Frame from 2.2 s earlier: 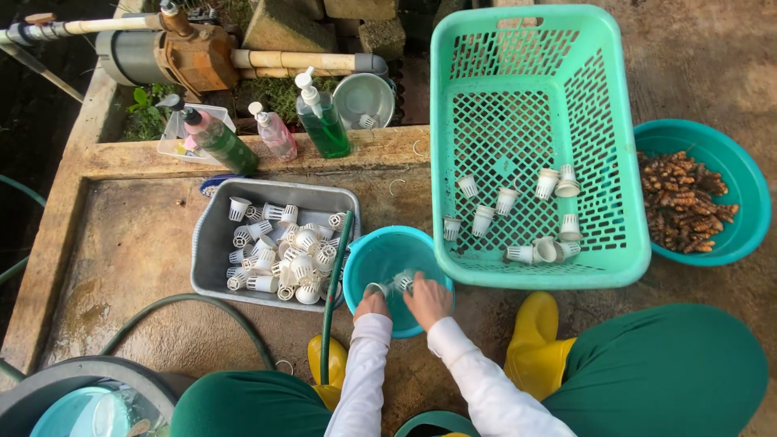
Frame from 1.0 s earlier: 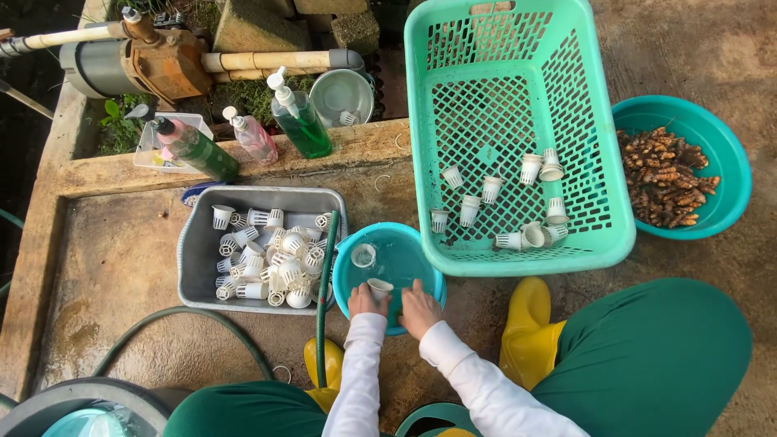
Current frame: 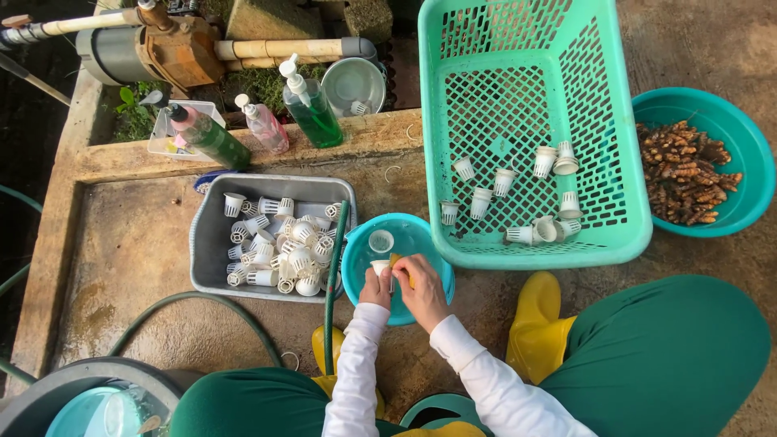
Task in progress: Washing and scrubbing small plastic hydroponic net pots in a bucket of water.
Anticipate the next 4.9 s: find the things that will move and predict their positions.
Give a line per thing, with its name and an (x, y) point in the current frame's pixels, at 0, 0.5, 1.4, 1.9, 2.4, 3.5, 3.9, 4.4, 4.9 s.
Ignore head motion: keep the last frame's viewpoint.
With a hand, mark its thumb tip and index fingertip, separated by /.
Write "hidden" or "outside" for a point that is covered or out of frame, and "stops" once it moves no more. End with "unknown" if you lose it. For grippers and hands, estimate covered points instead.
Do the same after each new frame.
white plastic net pot: (381, 271) (384, 276) (395, 272) (400, 273) (408, 281) (377, 260) (374, 264) (371, 271) (375, 276)
yellow scrubbing pad: (396, 261) (401, 261) (419, 269) (429, 269) (426, 270) (396, 279) (400, 273) (404, 266) (409, 258)
left hand: (385, 270)/(378, 274) (379, 274)/(386, 278) (400, 288)/(388, 264) (406, 289)/(401, 267) (399, 296)/(409, 279) (367, 263)/(378, 256) (371, 267)/(380, 266) (372, 265)/(380, 273) (355, 261)/(370, 266)
right hand: (396, 269)/(400, 268) (403, 269)/(408, 266) (404, 269)/(410, 270) (410, 266)/(413, 268) (411, 267)/(415, 269) (387, 274)/(386, 268) (387, 279)/(383, 273) (380, 290)/(377, 284) (417, 270)/(412, 263)

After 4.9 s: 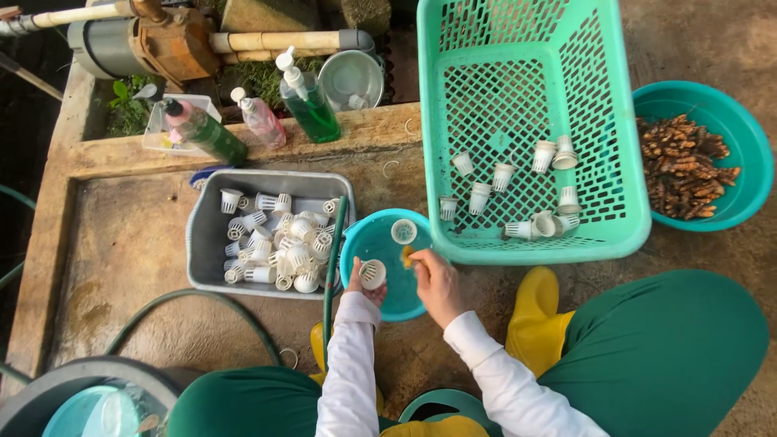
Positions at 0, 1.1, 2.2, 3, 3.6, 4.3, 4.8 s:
white plastic net pot: (373, 274) (369, 272) (240, 280) stops
white plastic net pot: (403, 231) (403, 231) (383, 267) (389, 264) (380, 265) (389, 276) (380, 275)
yellow scrubbing pad: (407, 256) hidden (411, 264) (402, 254) (396, 247) (412, 263) (392, 273)
left hand: (353, 260)/(368, 265) (376, 273)/(357, 271) (383, 271)/(372, 260) (382, 274)/(389, 267) (384, 267)/(388, 262) (380, 265)/(392, 265) (361, 262)/(374, 262)
right hand: (415, 268)/(410, 261) (387, 269)/(396, 256) (413, 258)/(413, 256) (404, 272)/(405, 269) (389, 262)/(389, 257) (403, 261)/(405, 258) (383, 267)/(386, 264)

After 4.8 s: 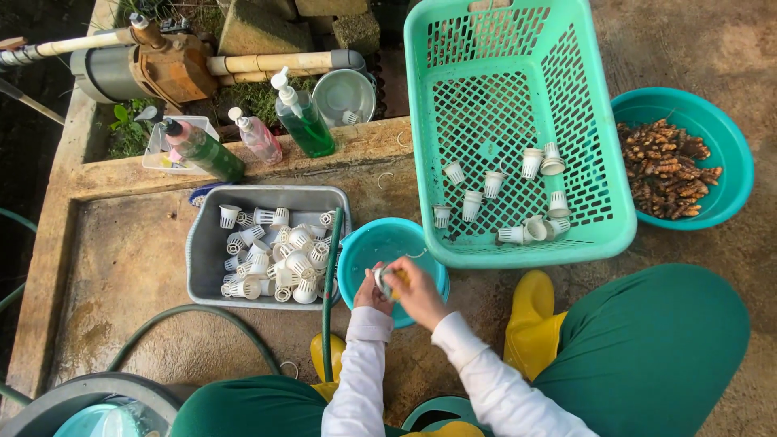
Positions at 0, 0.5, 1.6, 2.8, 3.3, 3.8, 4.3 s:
white plastic net pot: (384, 282) (382, 272) (379, 284) (371, 277) (341, 276) (333, 276) (341, 274)
yellow scrubbing pad: (396, 282) (395, 293) hidden (377, 285) stops
thin white plastic rim piece: (418, 254) (418, 254) (418, 254) (418, 254) (409, 291) (393, 150) (397, 145)
left hand: (365, 271)/(378, 271) (372, 269)/(380, 263) (377, 273)/(382, 282) (368, 270)/(369, 276) (338, 271)/(340, 275) (330, 273)/(334, 273) (337, 270)/(344, 270)
right hand: (386, 275)/(389, 272) (390, 287)/(384, 275) (404, 299)/(389, 289) (399, 283)/(397, 271) (425, 291)/(423, 289) (386, 147)/(392, 101) (391, 217)/(401, 226)

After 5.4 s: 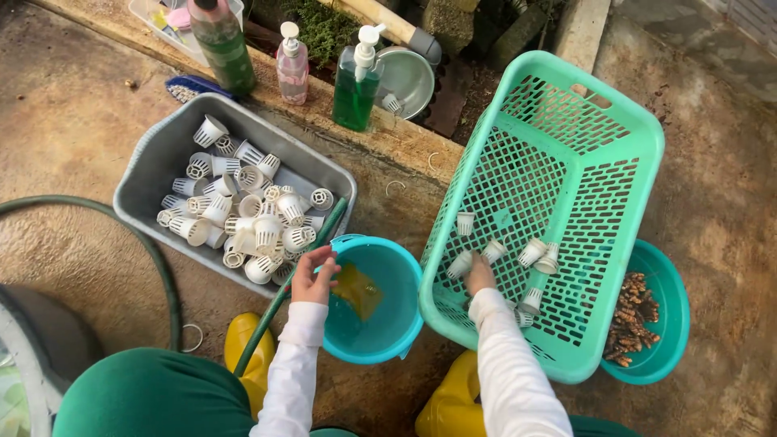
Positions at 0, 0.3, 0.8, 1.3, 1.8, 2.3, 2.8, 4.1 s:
white plastic net pot: (460, 265) (477, 255) (401, 308) (382, 294) (395, 296) (392, 298) (380, 295) (379, 282)
white plastic net pot: hidden hidden (340, 354) (307, 375) (270, 398) outside stops
yellow scrubbing pad: (356, 290) (356, 290) (356, 290) (356, 290) hidden hidden hidden (397, 315)
left hand: (330, 261)/(327, 249) (367, 277)/(366, 269) (375, 292)/(358, 289) (370, 309)/(360, 280) (366, 296)/(363, 280) (350, 294)/(341, 263) (363, 284)/(352, 274) (362, 272)/(376, 273)
right hand: (464, 273)/(473, 250) (482, 266)/(487, 260) (406, 305)/(405, 312) (390, 299)/(395, 292) (395, 309)/(393, 299) (404, 303)/(401, 300) (389, 303)/(392, 302) (430, 315)/(421, 301)

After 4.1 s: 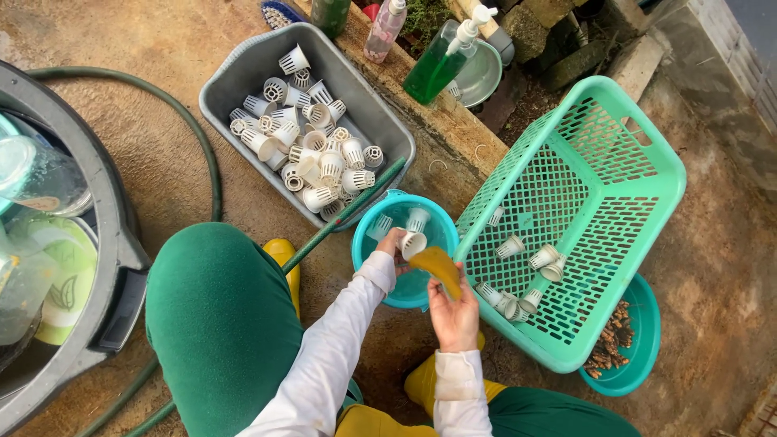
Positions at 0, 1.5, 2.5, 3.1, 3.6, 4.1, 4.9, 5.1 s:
white plastic net pot: (413, 244) (418, 245) (412, 250) (426, 254) (416, 242) (407, 236) (368, 133) (368, 133)
yellow scrubbing pad: (437, 268) hidden (426, 257) (447, 240) (460, 255) (437, 268) (406, 285) (411, 285)
left hand: (402, 230)/(411, 236) (423, 243)/(419, 239) (410, 233)/(414, 240) (436, 270)/(430, 243) (407, 222)/(416, 225) (412, 232)/(401, 235) (387, 206)/(376, 195) (394, 243)/(394, 238)
right hand: (464, 276)/(459, 263) (414, 268)/(414, 249) (418, 274)/(420, 261) (456, 257)/(453, 246) (469, 272)/(471, 265) (407, 267)/(406, 252) (417, 268)/(442, 242) (411, 275)/(421, 264)

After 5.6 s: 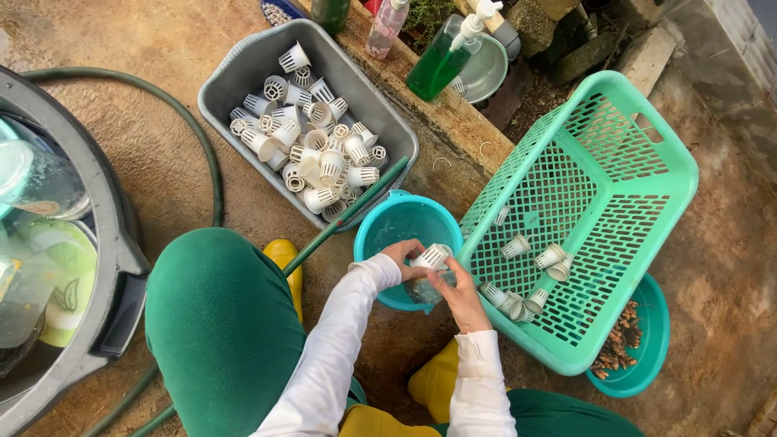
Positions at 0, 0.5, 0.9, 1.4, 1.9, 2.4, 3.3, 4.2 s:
white plastic net pot: (431, 259) (421, 262) (417, 246) (413, 237) (412, 238) (416, 236) (406, 240) (353, 141)
yellow scrubbing pad: (424, 286) (430, 246) (450, 253) hidden hidden hidden (440, 264) (420, 263)
left hand: (427, 277)/(424, 253) (421, 243)/(420, 251) (409, 231)/(421, 245) (414, 235)/(400, 243) (418, 241)/(404, 251) (417, 235)/(415, 251) (400, 217)/(403, 239) (399, 224)/(385, 226)
right hand: (435, 271)/(432, 254) (429, 259)/(429, 251) (455, 258)/(459, 253) (407, 262)/(404, 258) (414, 263)/(412, 256) (413, 259)/(411, 253) (447, 275)/(448, 264) (430, 254)/(427, 252)

